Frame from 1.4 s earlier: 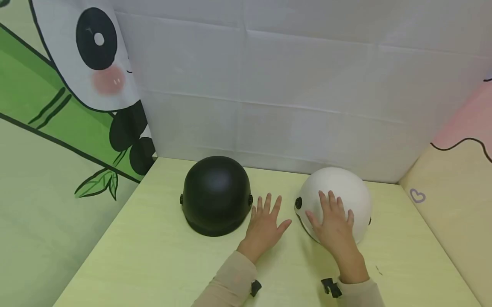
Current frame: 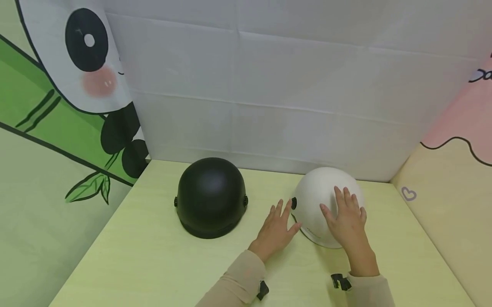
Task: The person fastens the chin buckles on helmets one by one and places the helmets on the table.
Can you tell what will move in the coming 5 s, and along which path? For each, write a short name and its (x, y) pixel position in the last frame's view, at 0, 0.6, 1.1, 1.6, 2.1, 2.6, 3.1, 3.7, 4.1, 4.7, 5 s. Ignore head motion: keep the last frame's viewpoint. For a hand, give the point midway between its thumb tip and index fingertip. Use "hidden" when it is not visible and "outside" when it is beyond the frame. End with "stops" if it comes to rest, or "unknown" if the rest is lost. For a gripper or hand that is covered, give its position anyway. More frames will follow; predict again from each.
left hand: (288, 211) (293, 212) (295, 211) (294, 210) (296, 207) (298, 207) (298, 207) (297, 203) (298, 200) (300, 196) (301, 194)

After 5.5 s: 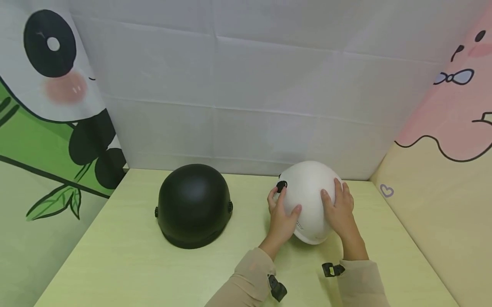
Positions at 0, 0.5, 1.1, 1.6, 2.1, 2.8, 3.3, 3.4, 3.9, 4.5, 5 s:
left hand: (285, 195) (288, 193) (289, 190) (291, 190) (293, 190) (285, 190) (284, 192) (287, 194) (300, 208) (302, 209) (307, 207)
right hand: (322, 185) (327, 184) (325, 180) (309, 169) (308, 168) (316, 167) (320, 167) (322, 167) unknown

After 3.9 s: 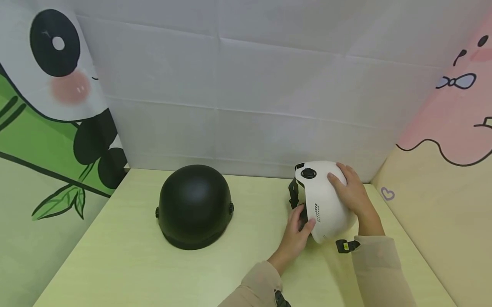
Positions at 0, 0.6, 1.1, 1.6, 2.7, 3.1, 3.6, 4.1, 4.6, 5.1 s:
white helmet with chin strap: (323, 201) (323, 201) (322, 200) (318, 200) (315, 203) (310, 203) stops
left hand: (302, 210) (304, 210) (309, 209) (312, 210) (322, 220) stops

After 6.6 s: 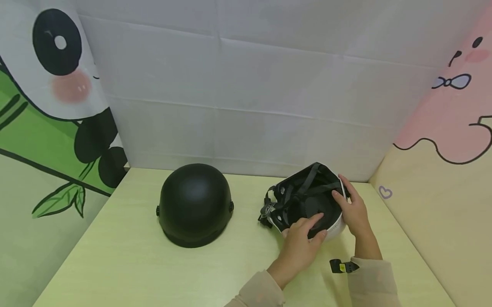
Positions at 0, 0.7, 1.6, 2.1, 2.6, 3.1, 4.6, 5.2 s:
white helmet with chin strap: (309, 202) (316, 205) (316, 208) (319, 210) stops
left hand: (318, 220) (284, 204) (256, 199) (253, 200) (251, 201) (255, 202) (259, 204) (258, 203)
right hand: (329, 182) (339, 186) (344, 193) (346, 196) (344, 198) (344, 198) (338, 191) (336, 191)

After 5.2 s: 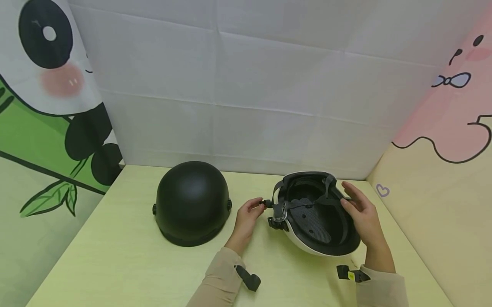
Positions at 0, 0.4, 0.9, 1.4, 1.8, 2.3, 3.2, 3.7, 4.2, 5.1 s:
left hand: (256, 201) (254, 201) (253, 198) (252, 197) (253, 196) (253, 194) (253, 189) stops
right hand: (335, 190) (326, 193) (317, 195) (300, 201) (292, 204) (280, 209) (269, 216) (265, 219) (268, 215) (276, 213)

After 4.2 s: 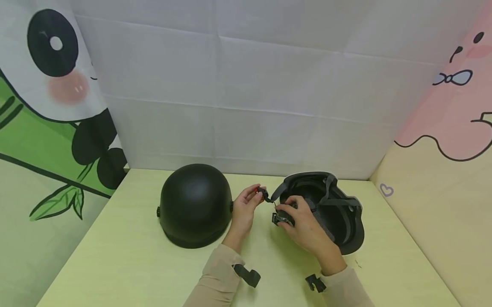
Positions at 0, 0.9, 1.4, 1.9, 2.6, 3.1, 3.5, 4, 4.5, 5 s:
left hand: (255, 188) (252, 189) (252, 188) (253, 188) (252, 187) (255, 186) (259, 186) (265, 186) (271, 187) (279, 189)
right hand: (270, 216) (277, 214) (285, 212) (291, 212) (290, 218) (289, 219) (289, 220) (291, 218) (296, 212) (303, 206)

